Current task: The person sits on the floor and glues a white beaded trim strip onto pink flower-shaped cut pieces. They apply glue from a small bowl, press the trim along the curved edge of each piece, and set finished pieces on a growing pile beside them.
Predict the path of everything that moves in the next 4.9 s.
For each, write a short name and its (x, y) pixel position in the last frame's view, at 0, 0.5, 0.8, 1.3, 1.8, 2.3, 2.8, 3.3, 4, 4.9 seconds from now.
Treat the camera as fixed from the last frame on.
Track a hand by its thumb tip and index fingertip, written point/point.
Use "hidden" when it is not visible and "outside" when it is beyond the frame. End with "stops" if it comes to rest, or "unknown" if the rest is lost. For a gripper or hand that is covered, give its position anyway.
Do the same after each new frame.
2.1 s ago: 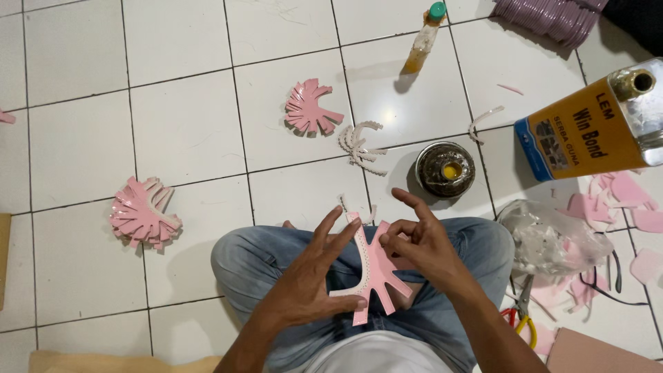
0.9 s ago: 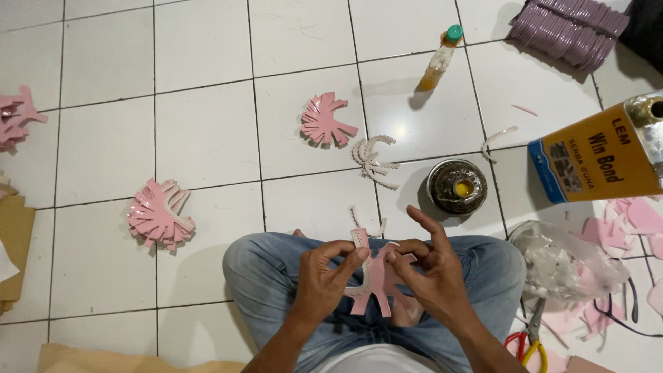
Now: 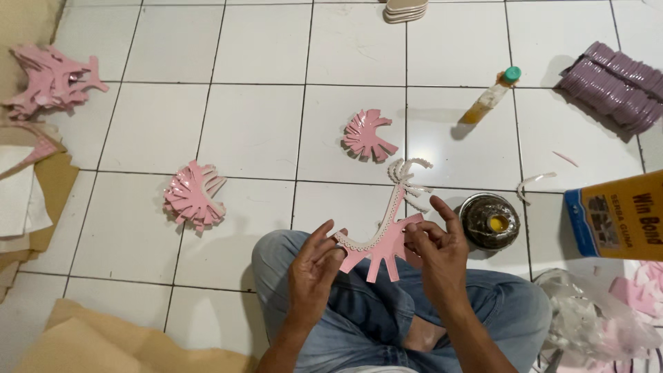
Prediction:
pink cut piece with white trim: (384, 246) (437, 270) (476, 292) (571, 342) (619, 313) (543, 269) (535, 268) stops
left hand: (339, 255)/(331, 225) (406, 286)/(399, 261) (451, 304)/(449, 287) outside/(594, 372) outside/(645, 352) (635, 288)/(622, 288) (614, 257)/(579, 253) outside outside outside
right hand: (412, 228)/(430, 200) (476, 256)/(491, 227) (517, 284)/(531, 245) outside outside outside outside outside outside outside

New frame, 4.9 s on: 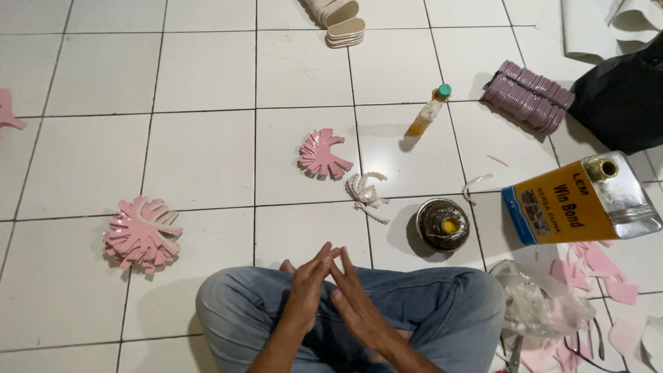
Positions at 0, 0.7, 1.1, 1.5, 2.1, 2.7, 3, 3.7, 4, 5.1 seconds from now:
plain pink cut piece: (323, 154) (323, 154) (323, 154) (323, 154) (310, 170) (306, 255) (289, 264) (283, 264) (287, 264) (312, 238)
round metal glue bowl: (442, 225) (442, 225) (442, 225) (442, 225) (442, 225) (442, 225) (410, 189) (395, 149) (389, 147) (389, 147)
left hand: (327, 257)/(339, 250) (345, 196)/(351, 199) (272, 186)/(281, 200) (277, 190)/(286, 205) (275, 190)/(277, 191) (298, 217)/(304, 210) (281, 229)/(285, 223) (275, 227)/(279, 220) (279, 227)/(283, 216) (301, 194)/(304, 180)
right hand: (332, 294)/(331, 258) (343, 239)/(349, 199) (340, 205)/(340, 219) (329, 159)/(335, 141) (330, 165)/(338, 147) (418, 215)/(438, 193) (397, 229)/(443, 186) (394, 178)/(416, 156) (392, 173)/(400, 158) (391, 178)/(396, 169)

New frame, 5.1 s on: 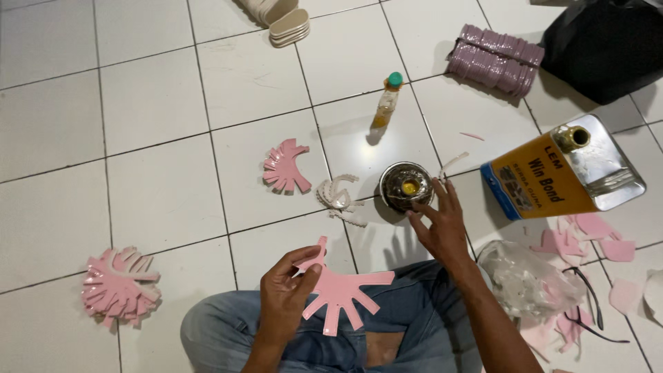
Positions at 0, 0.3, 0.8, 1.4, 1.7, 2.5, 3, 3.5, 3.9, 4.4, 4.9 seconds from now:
plain pink cut piece: (335, 289) (345, 294) (340, 311) (344, 319) (347, 322) (349, 325) (334, 303) (335, 302) (336, 308) (327, 301) (338, 259)
left hand: (316, 268)/(317, 248) (325, 276)/(323, 255) (328, 290)/(325, 265) (327, 295)/(332, 272) (330, 299)/(335, 273) (332, 299)/(339, 274) (322, 274)/(319, 243) (328, 299)/(317, 258) (329, 304)/(323, 261) (320, 297)/(318, 255) (324, 301)/(298, 248)
right hand: (410, 214)/(413, 202) (388, 269)/(377, 247) (370, 281)/(345, 261) (371, 282)/(346, 269) (376, 284)/(352, 266) (380, 285)/(354, 268) (358, 298)/(366, 246) (367, 289)/(345, 266) (368, 292)/(343, 270) (374, 298)/(361, 276) (365, 276)/(383, 233)

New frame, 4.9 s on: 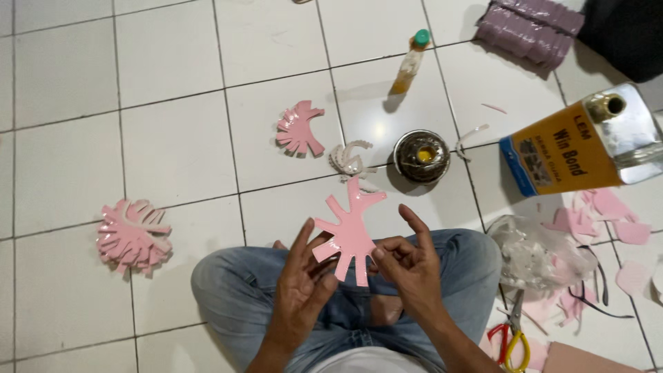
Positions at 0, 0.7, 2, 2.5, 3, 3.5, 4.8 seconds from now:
plain pink cut piece: (351, 232) (331, 212) (334, 216) (339, 210) (349, 225) (350, 237) (338, 211)
left hand: (335, 273)/(311, 217) (328, 229)/(320, 204) (329, 235)/(324, 212) (340, 229)/(333, 204) (346, 245)/(341, 214) (349, 258)/(345, 224) (348, 258)/(331, 218)
right hand: (377, 253)/(399, 211) (423, 177)/(437, 155) (415, 180)/(427, 162) (420, 187)/(425, 178) (390, 232)/(377, 205) (386, 250)/(369, 226) (366, 271)/(386, 220)

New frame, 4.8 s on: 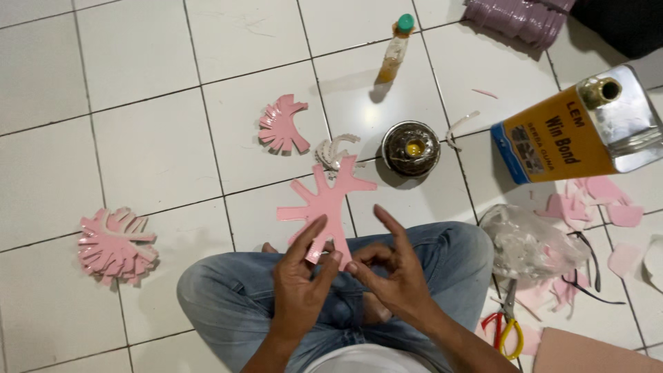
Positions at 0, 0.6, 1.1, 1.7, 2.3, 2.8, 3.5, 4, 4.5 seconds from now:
plain pink cut piece: (326, 208) (299, 201) (306, 187) (332, 193) (337, 207) (337, 208) (341, 213) (330, 207) (327, 205)
left hand: (338, 256)/(320, 216) (309, 247)/(296, 211) (317, 237)/(303, 195) (339, 255)/(325, 200) (343, 274)/(330, 215) (342, 274)/(327, 214) (343, 279)/(331, 218) (336, 271)/(322, 212) (335, 268)/(317, 210)
right hand: (358, 268)/(377, 215) (401, 170)/(413, 151) (404, 173)/(416, 155) (379, 223)/(359, 200) (377, 247)/(354, 223) (389, 265)/(361, 239) (389, 267)/(358, 241) (381, 295)/(352, 272) (380, 283)/(348, 261)

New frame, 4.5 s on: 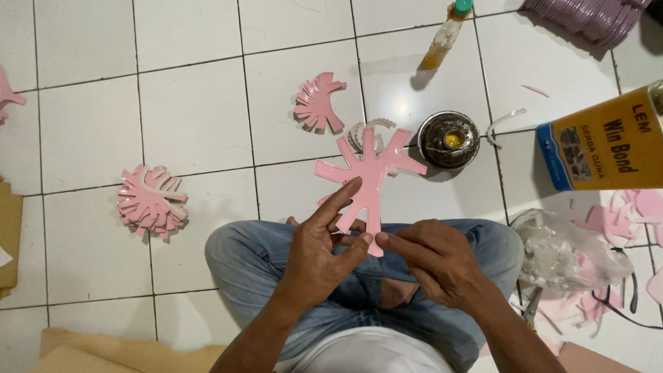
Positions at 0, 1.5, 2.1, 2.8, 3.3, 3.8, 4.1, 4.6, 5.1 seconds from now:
plain pink cut piece: (368, 176) (335, 166) (306, 193) (342, 200) (336, 225) (313, 231) (301, 232) (306, 226) (293, 231)
left hand: (368, 238)/(356, 180) (347, 220)/(327, 177) (294, 205)/(262, 170) (343, 223)/(340, 210) (315, 228)/(319, 211) (283, 218)/(288, 212) (272, 220)/(278, 214) (275, 215)/(281, 208) (261, 223)/(267, 215)
right hand: (410, 260)/(382, 234) (393, 258)/(382, 228) outside (546, 179)/(589, 164) (356, 240)/(390, 186) (396, 170)/(419, 146) (369, 159)/(368, 122) (381, 154)/(392, 118) (357, 162)/(372, 129)

